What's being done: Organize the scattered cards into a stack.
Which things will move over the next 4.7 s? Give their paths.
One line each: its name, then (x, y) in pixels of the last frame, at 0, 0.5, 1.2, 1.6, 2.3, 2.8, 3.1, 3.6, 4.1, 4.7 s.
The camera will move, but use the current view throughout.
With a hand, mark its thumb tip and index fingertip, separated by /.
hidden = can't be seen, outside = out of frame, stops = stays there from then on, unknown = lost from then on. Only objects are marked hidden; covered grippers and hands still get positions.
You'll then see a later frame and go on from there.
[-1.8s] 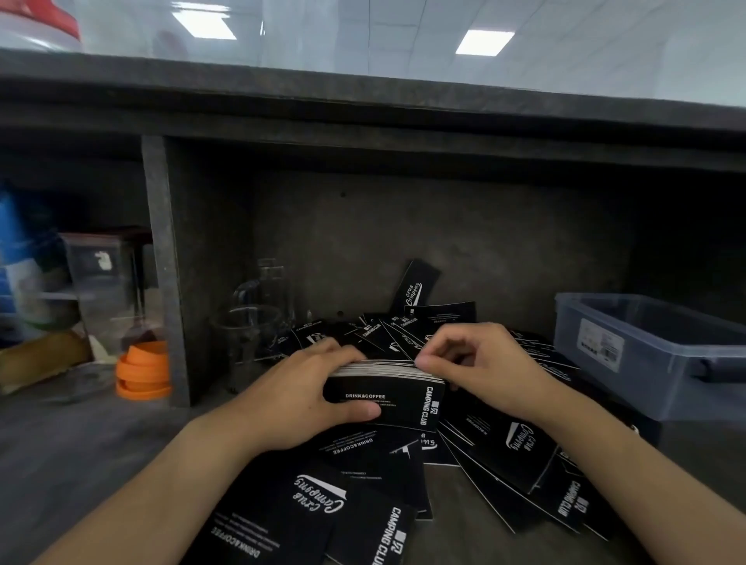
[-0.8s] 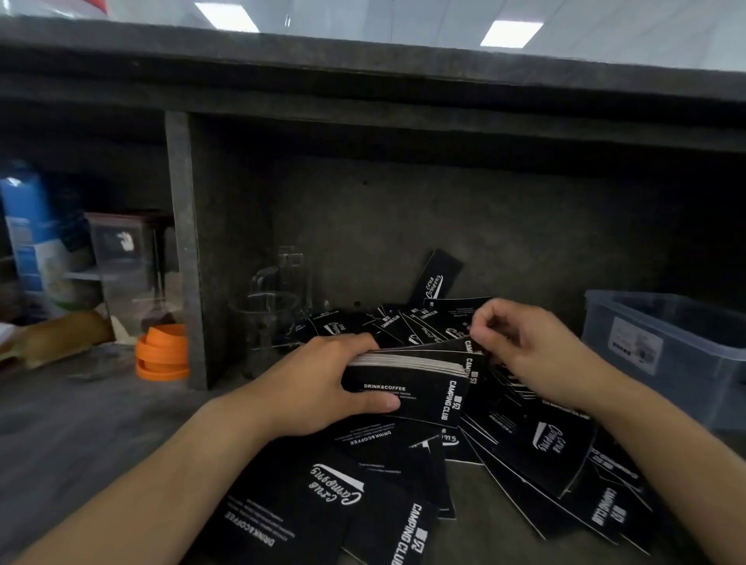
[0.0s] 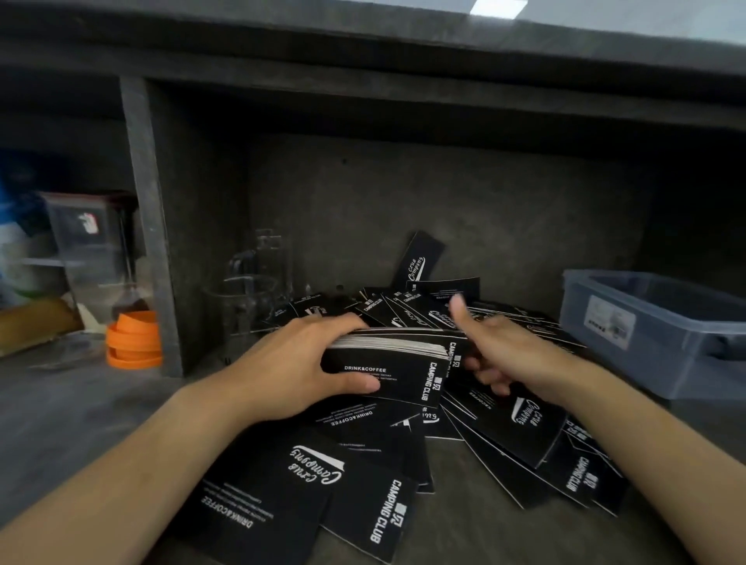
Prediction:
small bunch of black cards: hidden hidden (416, 310) (420, 318) (421, 290) (379, 309) (370, 319) hidden hidden hidden
left hand: (383, 384)/(377, 336) (383, 388)/(390, 349) (385, 387)/(382, 353) (385, 387)/(381, 354) (383, 389)/(384, 347) (381, 392)/(363, 276) (389, 392)/(371, 265) (389, 400)/(392, 309) (385, 396)/(378, 302) (386, 399)/(386, 290)
right hand: (450, 300)/(444, 351) (422, 311)/(420, 309) (414, 314)/(424, 311) (433, 306)/(434, 309) (449, 303)/(446, 280) (452, 283)/(403, 324) (460, 272)/(408, 314) (443, 287)/(406, 319) (435, 330)/(433, 336) (453, 342)/(455, 346)

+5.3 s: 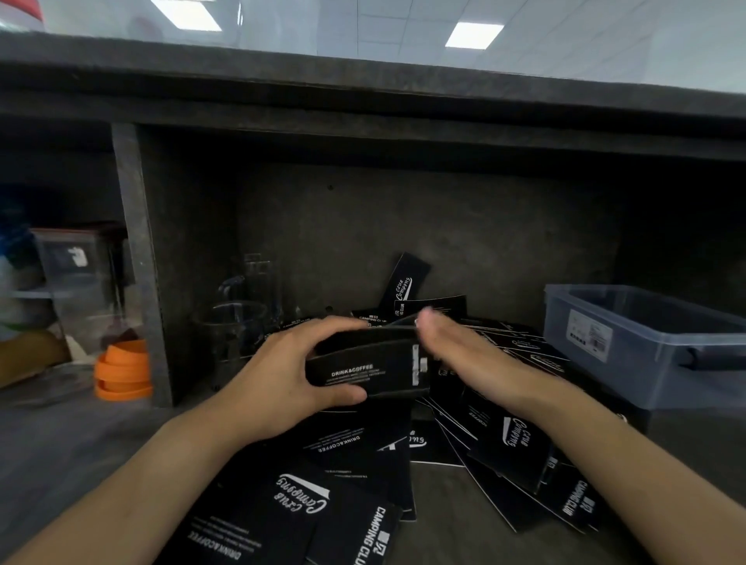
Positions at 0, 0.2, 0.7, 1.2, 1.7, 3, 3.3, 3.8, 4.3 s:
thick stack of black cards: (366, 366) (370, 382) (362, 376) (352, 366) (356, 365) (359, 373) (358, 374) (358, 374) (342, 307)
small bunch of black cards: hidden hidden hidden hidden (465, 315) (467, 312) (459, 348) (439, 332) (397, 333)
left hand: (363, 398)/(375, 323) (362, 418)/(372, 339) (357, 396)/(360, 351) (348, 389)/(345, 345) (352, 387)/(350, 340) (356, 394)/(356, 349) (355, 396)/(356, 348) (355, 392)/(356, 349) (343, 317)/(341, 302)
right hand: (412, 318)/(394, 318) (389, 403)/(400, 317) (424, 336)/(427, 333) (427, 384)/(426, 345) (487, 320)/(484, 307) (506, 303)/(510, 311) (466, 371)/(469, 340) (454, 341)/(458, 328) (400, 339)/(379, 323)

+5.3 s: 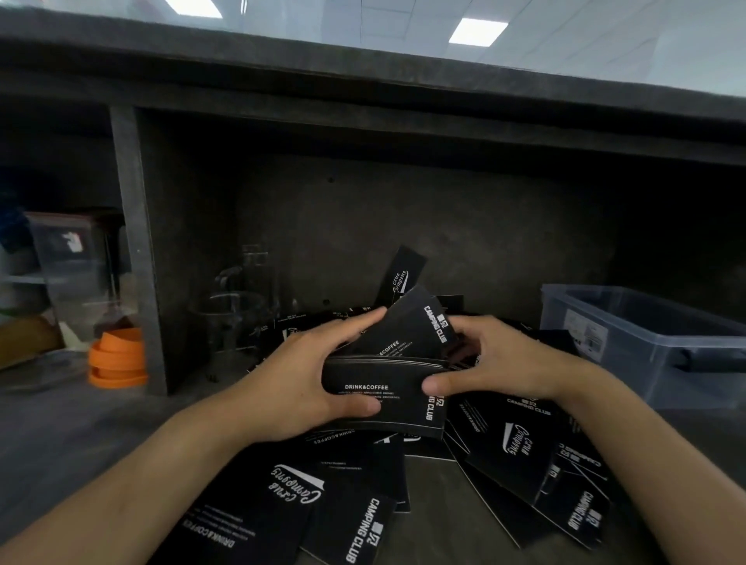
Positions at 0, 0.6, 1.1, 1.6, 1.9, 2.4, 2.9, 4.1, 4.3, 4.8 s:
black card: hidden hidden (465, 348) (449, 298) (394, 355) hidden hidden hidden hidden hidden
small bunch of black cards: hidden hidden hidden hidden hidden (447, 345) (458, 332) (386, 350) hidden hidden
left hand: (379, 407)/(389, 304) (374, 421)/(387, 344) (375, 421)/(391, 360) (377, 422)/(389, 358) (375, 425)/(373, 326) (376, 422)/(391, 342) (378, 417)/(401, 341) (376, 424)/(371, 320) (373, 421)/(360, 322) (371, 425)/(376, 338)
right hand: (431, 388)/(412, 346) (430, 300)/(378, 331) (452, 370)/(465, 331) (485, 301)/(477, 301) (423, 314)/(396, 347) (450, 388)/(456, 358) (460, 333)/(467, 320) (438, 291)/(385, 320) (417, 312)/(391, 337) (420, 351)/(419, 350)

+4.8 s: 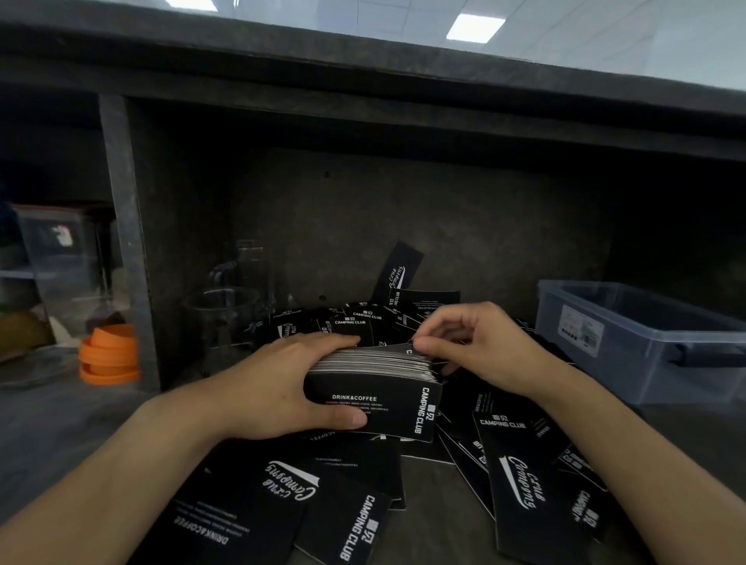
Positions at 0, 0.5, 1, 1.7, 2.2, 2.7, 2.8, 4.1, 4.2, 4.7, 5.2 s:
black card: (390, 348) (423, 333) (390, 350) hidden hidden hidden hidden hidden hidden hidden hidden
fanned bunch of black cards: hidden hidden hidden hidden hidden hidden hidden hidden hidden (485, 334) (457, 305)
left hand: (367, 420)/(372, 333) (364, 421)/(364, 356) (371, 430)/(380, 305) (371, 420)/(372, 335) (367, 421)/(372, 353) (371, 426)/(377, 301) (372, 422)/(385, 318) (373, 422)/(387, 318) (375, 420)/(390, 315) (376, 422)/(369, 373) (372, 420)/(365, 370)
right hand: (416, 346)/(416, 345) (467, 291)/(469, 298) (424, 349)/(425, 364) (414, 350)/(410, 349) (418, 317)/(423, 323) (431, 345)/(435, 359) (421, 323)/(423, 362) (445, 347)/(460, 343) (436, 350)/(446, 353) (490, 351)/(503, 334) (462, 283)/(466, 279)

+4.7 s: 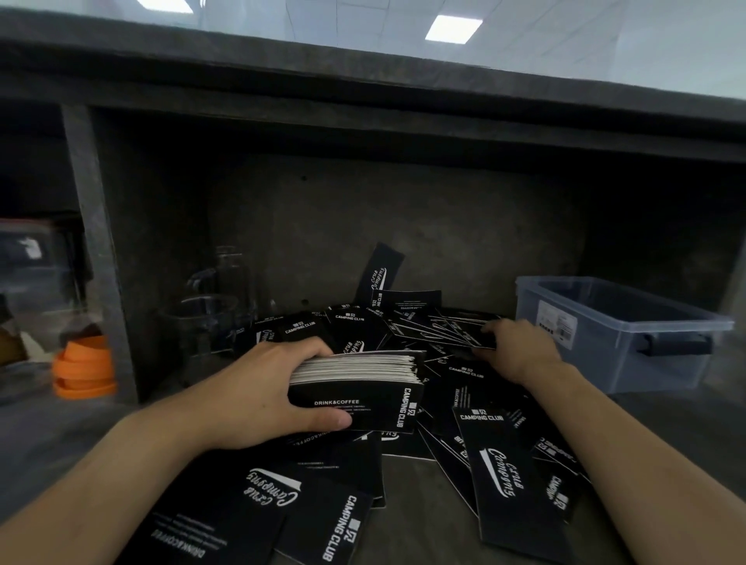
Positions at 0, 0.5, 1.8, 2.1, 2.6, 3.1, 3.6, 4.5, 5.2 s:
thick stack of black cards: (354, 394) (356, 392) (355, 389) (353, 388) (354, 389) (353, 388) (355, 389) (357, 392) (336, 340)
fanned bunch of black cards: (466, 332) (436, 304) (399, 312) (399, 317) (392, 314) (393, 327) (397, 345) hidden hidden
left hand: (356, 423)/(349, 375) (352, 421)/(345, 372) (347, 412)/(359, 319) (350, 406)/(353, 292) (353, 413)/(352, 300) (351, 412)/(361, 325) (350, 418)/(360, 326) (353, 431)/(362, 334) (347, 364)/(335, 319)
right hand: (471, 348)/(484, 331) (439, 283)/(443, 279) (395, 323)/(380, 320) (429, 315)/(427, 293) (416, 302)/(412, 295) (416, 292)/(391, 328) (415, 330)/(402, 328) (414, 290)/(357, 337) (415, 299)/(377, 330)

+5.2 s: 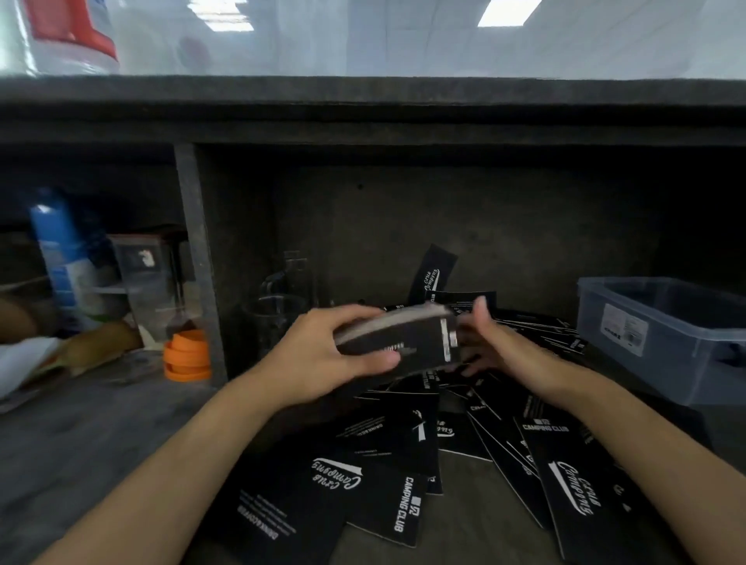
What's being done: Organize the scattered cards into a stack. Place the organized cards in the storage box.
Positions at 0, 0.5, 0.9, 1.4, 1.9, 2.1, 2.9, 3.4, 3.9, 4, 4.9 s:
thick stack of black cards: (396, 340) (165, 410) stops
black Drink & Coffee card: (283, 501) (283, 501) (283, 501) (274, 422) (326, 369) (326, 361) hidden hidden hidden hidden hidden
black Camping Club card: (385, 499) (385, 499) (385, 499) (405, 436) hidden hidden hidden hidden hidden hidden hidden
thin stack of black cards: hidden hidden hidden hidden (428, 367) (435, 340) (513, 262) (416, 351) (417, 358) (416, 357) (385, 305)
left hand: (406, 363)/(394, 321) (194, 379)/(185, 384) (174, 356)/(160, 336) (424, 463)/(397, 365) (455, 396)/(435, 329) (450, 383)/(432, 317) (412, 325)/(392, 301) (399, 305)/(402, 328) (400, 311)/(401, 331) (397, 312)/(396, 323) (378, 297)/(378, 268)
right hand: (470, 303)/(432, 331) (456, 349)/(446, 359) (452, 357)/(448, 359) (453, 366)/(465, 333) (439, 354)/(454, 331) (443, 335)/(440, 324) (548, 274)/(551, 272) (435, 354)/(447, 314) (433, 367)/(434, 337) (433, 367)/(437, 345) (479, 411)/(483, 368)

